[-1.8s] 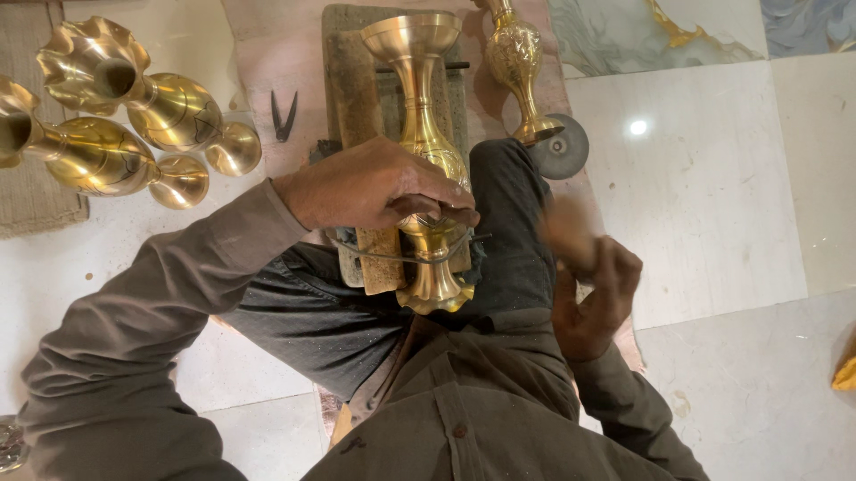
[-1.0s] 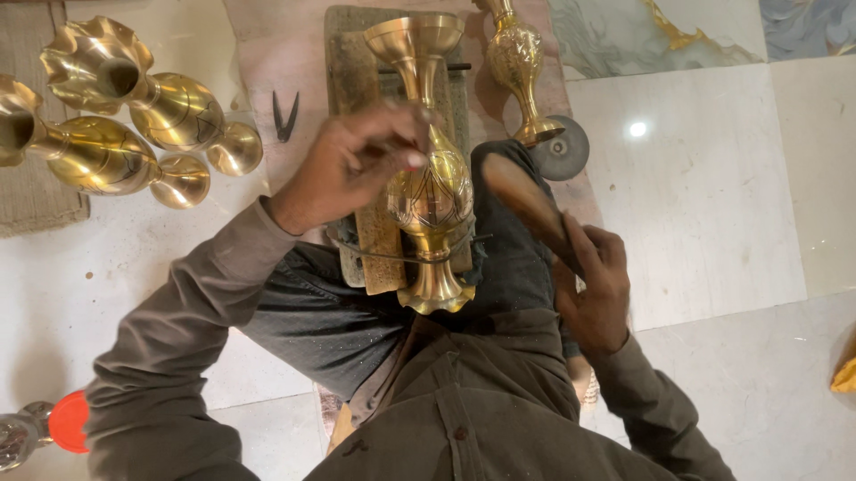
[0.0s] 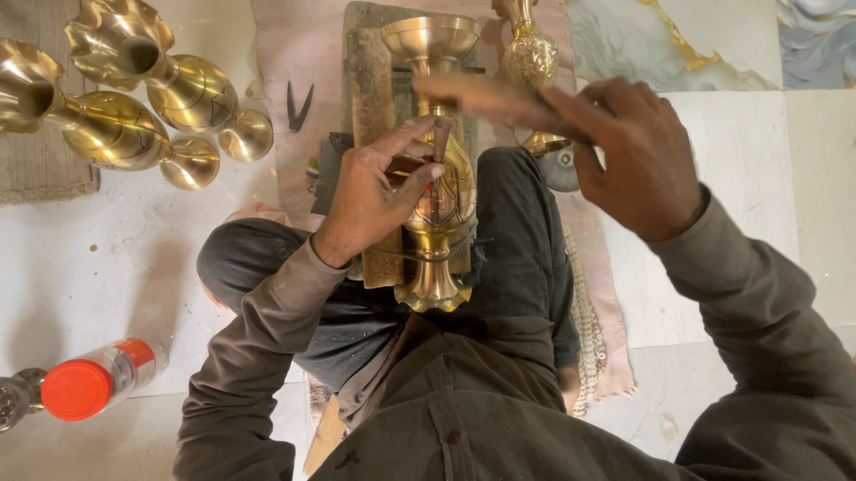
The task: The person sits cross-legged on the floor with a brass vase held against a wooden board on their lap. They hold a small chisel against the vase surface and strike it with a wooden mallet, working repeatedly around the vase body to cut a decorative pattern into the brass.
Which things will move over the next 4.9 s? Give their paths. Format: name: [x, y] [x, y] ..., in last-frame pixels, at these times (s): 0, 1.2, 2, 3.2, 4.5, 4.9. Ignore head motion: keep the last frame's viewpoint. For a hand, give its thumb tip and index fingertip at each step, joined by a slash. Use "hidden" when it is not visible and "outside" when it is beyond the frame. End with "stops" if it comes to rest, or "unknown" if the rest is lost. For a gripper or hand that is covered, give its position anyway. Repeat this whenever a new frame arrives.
wooden stick mallet: [538, 114] [523, 85] [541, 115] [524, 165] [530, 172] [546, 169]
small metal chisel: [439, 158] [438, 155] [436, 161] [441, 185] [434, 202] [438, 197]
left hand: [440, 170]/[437, 115] [434, 172]/[436, 122] [434, 177]/[432, 126] [436, 200]/[444, 160] [431, 206]/[435, 181] [433, 203]/[439, 181]
right hand: [578, 137]/[551, 90] [564, 127]/[537, 69] [575, 139]/[550, 83] [555, 194]/[537, 149] [573, 193]/[553, 149] [579, 190]/[557, 143]

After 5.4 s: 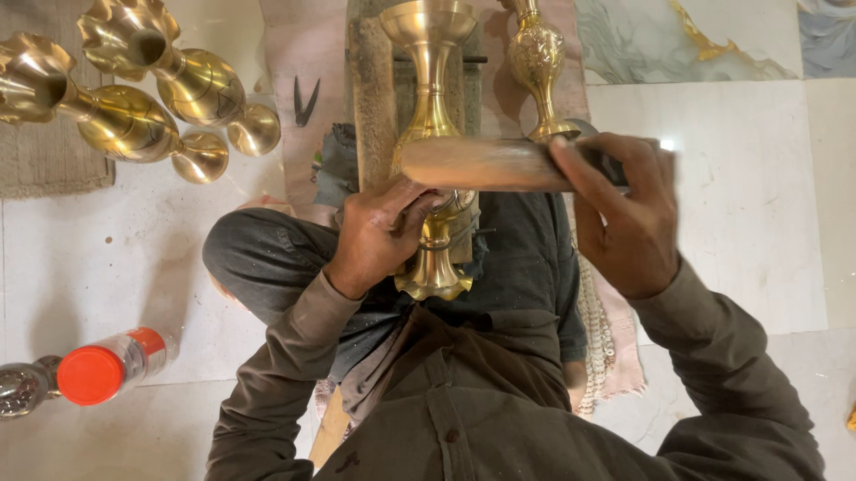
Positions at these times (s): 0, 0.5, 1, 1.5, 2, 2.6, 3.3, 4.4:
wooden stick mallet: [535, 164] [539, 160] [542, 151] [529, 123] [519, 121] [564, 127] [564, 155] [558, 158]
small metal chisel: [439, 196] [439, 188] [429, 184] [421, 180] [415, 180] [413, 185] hidden [383, 165]
left hand: [430, 200]/[438, 170] [431, 192]/[436, 172] [433, 190]/[417, 156] [432, 190]/[418, 156] [429, 189]/[410, 158] [430, 190]/[410, 155] [431, 200]/[421, 181] [400, 168]/[381, 140]
right hand: [580, 178]/[556, 142] [587, 190]/[561, 147] [578, 169]/[544, 135] [588, 143]/[548, 112] [583, 131]/[529, 106] [589, 127]/[530, 107] [583, 159]/[539, 143] [594, 179]/[570, 139]

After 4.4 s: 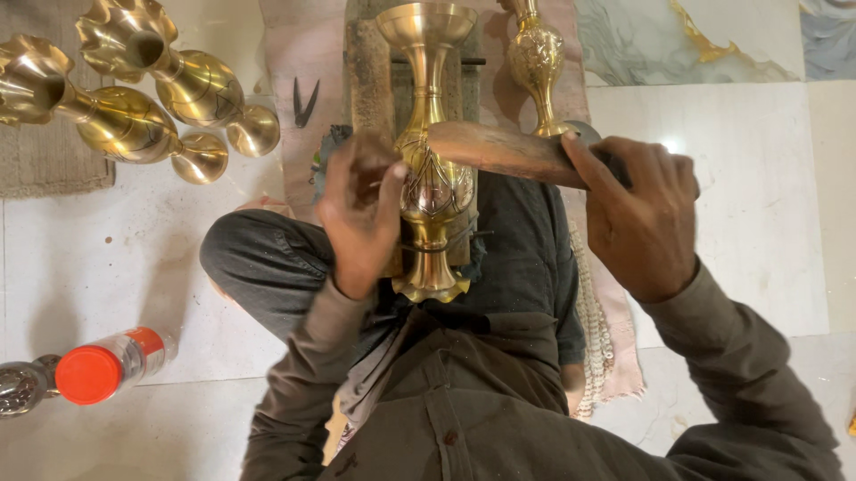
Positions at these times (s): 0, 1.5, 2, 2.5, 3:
wooden stick mallet: [556, 160] [578, 153] [581, 141] [594, 140] [566, 158]
small metal chisel: [381, 167] [471, 151] stops
left hand: [398, 170]/[379, 142] [461, 169]/[489, 121] [460, 169]/[486, 119] [462, 170]/[487, 121] [456, 171]/[481, 126]
right hand: [593, 182]/[568, 141] [589, 190]/[606, 135] [586, 187]/[598, 131] [588, 188]/[598, 134] [591, 194]/[590, 141]

